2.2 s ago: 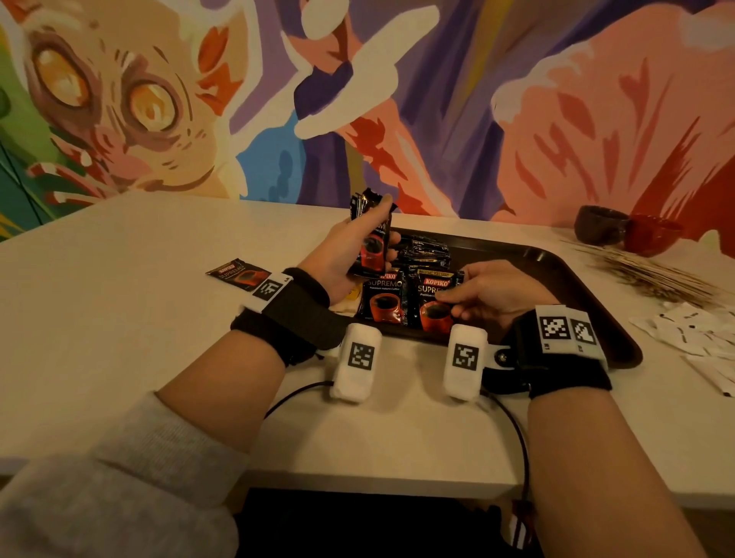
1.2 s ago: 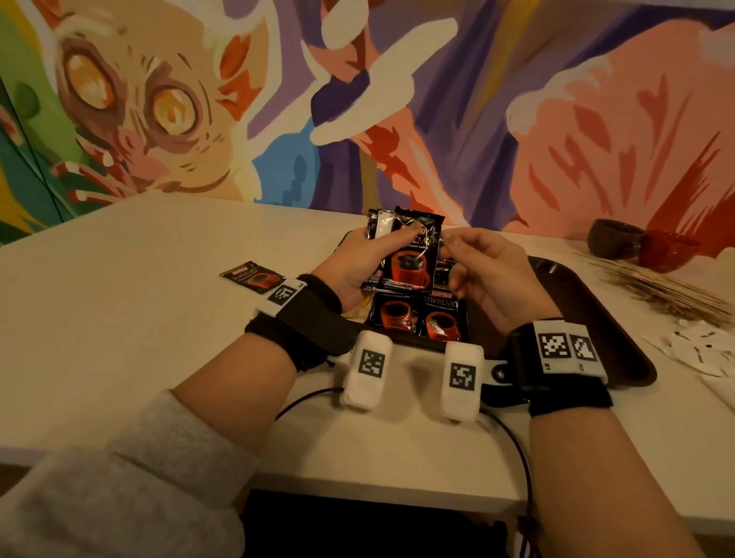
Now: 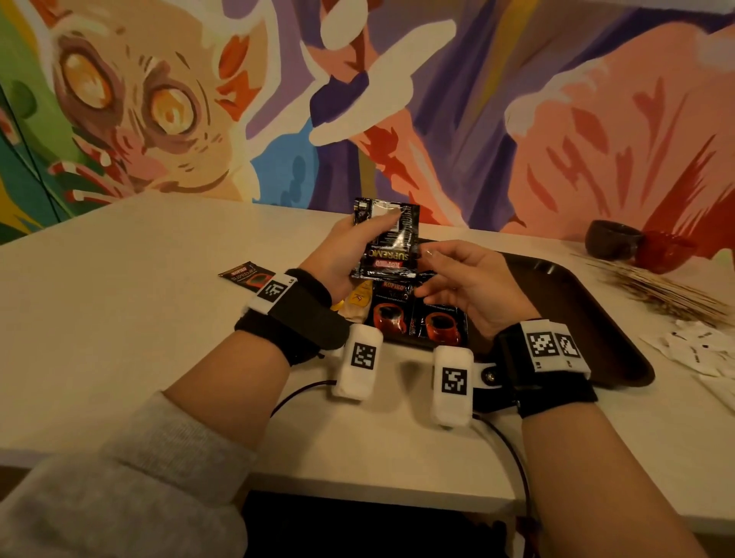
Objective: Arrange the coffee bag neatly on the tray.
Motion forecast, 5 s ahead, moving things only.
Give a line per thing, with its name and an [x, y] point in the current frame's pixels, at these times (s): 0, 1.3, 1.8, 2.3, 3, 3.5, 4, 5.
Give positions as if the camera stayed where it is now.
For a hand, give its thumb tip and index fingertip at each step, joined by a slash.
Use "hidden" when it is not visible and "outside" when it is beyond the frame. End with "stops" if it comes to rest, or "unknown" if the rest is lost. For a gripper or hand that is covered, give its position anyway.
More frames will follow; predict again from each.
stack of black coffee sachets: [386, 239] [384, 245] [394, 264] [402, 261] [392, 251] [380, 239] hidden hidden
black Kopiko coffee sachet: hidden [445, 268] [451, 310] [447, 319] stops
black Kopiko coffee sachet: hidden hidden hidden hidden [431, 239] [418, 256] [395, 305] [399, 309]
black Kopiko coffee sachet: hidden hidden hidden hidden hidden hidden [356, 241] [414, 261]
left hand: [397, 216]/[408, 222] [404, 219]/[411, 228] [408, 256]/[427, 252] [420, 259]/[427, 250] [424, 214]/[426, 233] [408, 246]/[409, 229] [365, 222]/[375, 217] [396, 202]/[434, 231]
right hand: [423, 253]/[417, 250] [454, 270]/[461, 263] [460, 305]/[462, 294] [462, 279]/[475, 263] [434, 266]/[415, 253] [449, 231]/[441, 235] [412, 286]/[410, 275] [431, 256]/[442, 251]

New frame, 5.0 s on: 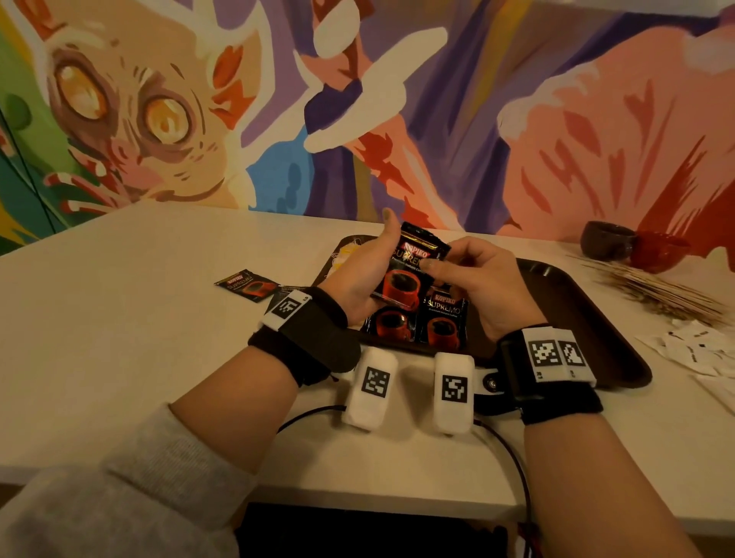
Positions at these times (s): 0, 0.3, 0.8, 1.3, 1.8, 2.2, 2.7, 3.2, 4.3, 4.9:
black Kopiko coffee sachet: [409, 267] [465, 265] [458, 318] [449, 316] [440, 318] stops
left hand: [390, 209]/[428, 236] [410, 282]/[370, 225] [433, 330]/[376, 241] [416, 306]/[374, 251] [410, 287]/[412, 263] [387, 228]/[398, 242] [385, 200]/[390, 242] [387, 204]/[402, 251] [318, 223]/[319, 233] [295, 302]/[286, 272]
right hand: [426, 261]/[436, 256] [474, 261]/[492, 259] [476, 316]/[474, 312] [440, 326]/[471, 295] [443, 307]/[435, 291] [477, 248]/[464, 271] [475, 214]/[468, 261] [469, 220]/[440, 277] [448, 208]/[458, 214] [296, 283]/[295, 290]

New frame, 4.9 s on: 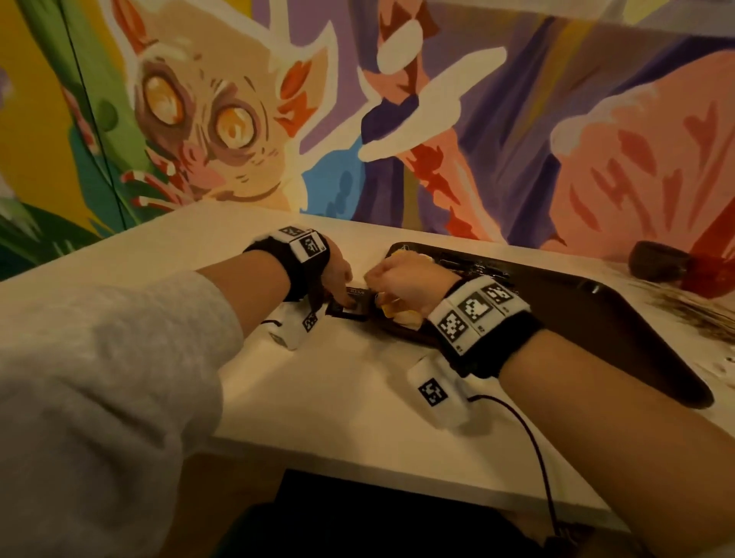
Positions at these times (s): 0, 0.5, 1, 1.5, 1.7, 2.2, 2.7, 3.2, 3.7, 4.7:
black Kopiko coffee sachet: hidden [310, 284] [319, 266] [409, 205] [442, 215] [441, 230] [477, 255] [500, 319] [495, 321] [502, 309]
black Kopiko coffee sachet: [349, 304] [332, 319] [320, 289] [447, 269] [460, 301] [447, 310] [452, 306] stops
left hand: [356, 301]/[345, 273] [312, 298]/[288, 274] [310, 281]/[312, 273] [399, 199]/[392, 204] [433, 211]/[430, 207] [426, 224]/[435, 216] [455, 255]/[462, 237] [444, 329]/[444, 266] [465, 318]/[448, 266] [445, 217]/[434, 242]
right hand: [365, 283]/[361, 290] [311, 309]/[333, 303] [323, 289]/[329, 278] [457, 254]/[456, 241] [474, 280]/[474, 274] [468, 277]/[470, 269] [479, 260]/[484, 256] [502, 333]/[497, 322] [492, 323]/[541, 277] [525, 257]/[510, 275]

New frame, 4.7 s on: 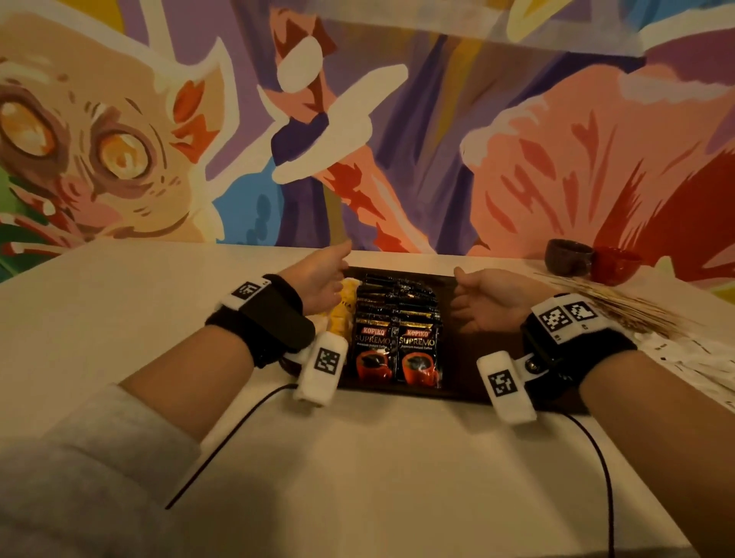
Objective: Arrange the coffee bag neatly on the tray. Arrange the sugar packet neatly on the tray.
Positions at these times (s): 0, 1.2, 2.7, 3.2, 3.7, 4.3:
bunch of white sugar packets: [678, 376] [678, 376] [678, 376] [678, 376] [648, 381] [649, 383]
left hand: [358, 244]/[354, 268] [360, 228]/[355, 272] [593, 301]/[583, 335] [599, 366]/[580, 356] [619, 399]/[583, 346] [608, 397]/[586, 367]
right hand: [443, 278]/[433, 295] [439, 253]/[444, 286] [695, 364]/[709, 366] unknown

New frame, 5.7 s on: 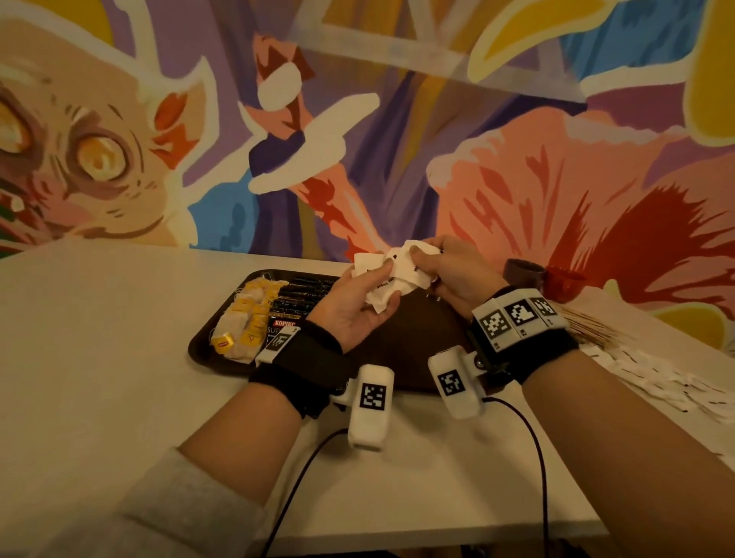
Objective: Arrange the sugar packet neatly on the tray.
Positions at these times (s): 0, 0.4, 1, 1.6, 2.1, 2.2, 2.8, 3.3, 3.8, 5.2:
bunch of white sugar packets: [390, 273] [389, 260] [369, 275] [334, 259] [332, 247] [333, 246] [339, 246] [336, 248] [340, 250] [342, 260]
white sugar packet: hidden hidden hidden [392, 369] [411, 423] [418, 431] [401, 320] [390, 327] [383, 323] [376, 318]
left hand: [392, 261]/[388, 254] [373, 243]/[382, 246] [378, 257]/[378, 252] [341, 242]/[339, 239] [338, 226]/[339, 222] [338, 226]/[340, 221] [347, 231]/[351, 227] [345, 233]/[346, 229] [348, 235]/[352, 230] [363, 250]/[368, 245]
right hand: [408, 251]/[412, 249] [410, 238]/[413, 235] [398, 249]/[400, 245] [380, 355]/[357, 369] [395, 408]/[367, 432] [406, 416]/[375, 437] [419, 315]/[415, 309] [416, 326]/[419, 318] [404, 337]/[385, 330] [395, 260]/[394, 256]

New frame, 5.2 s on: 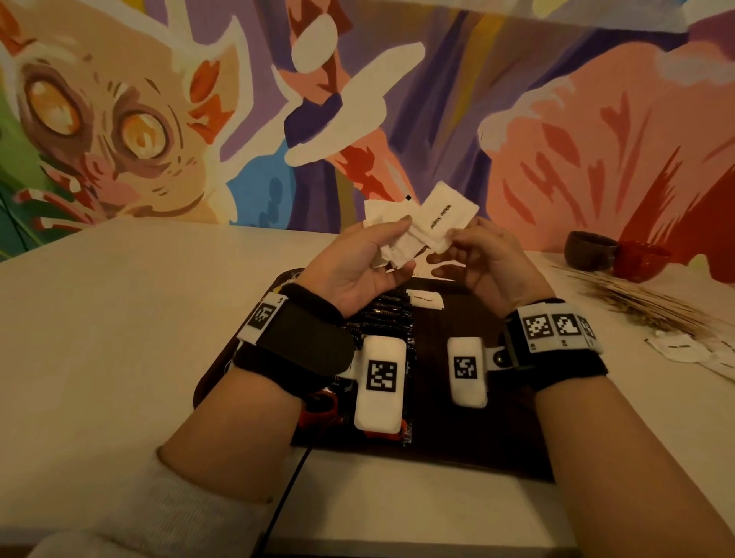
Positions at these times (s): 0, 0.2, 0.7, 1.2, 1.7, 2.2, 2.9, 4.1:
white sugar packet: [443, 215] [453, 218] [429, 241] [459, 257] [453, 299] [448, 301] stops
white sugar packet: hidden hidden hidden hidden hidden hidden [435, 235] [437, 284]
left hand: [410, 221]/[415, 216] [413, 221]/[414, 217] [413, 249]/[410, 229] [405, 240]/[400, 225] [406, 241]/[399, 224] [403, 214]/[406, 215] [411, 228]/[407, 222] [399, 230]/[388, 222]
right hand: [446, 233]/[444, 228] [459, 229]/[462, 224] [455, 228]/[455, 219] [468, 271]/[464, 264] [482, 286]/[481, 285] [475, 262]/[473, 266] [440, 243]/[457, 237] [451, 291]/[455, 283]

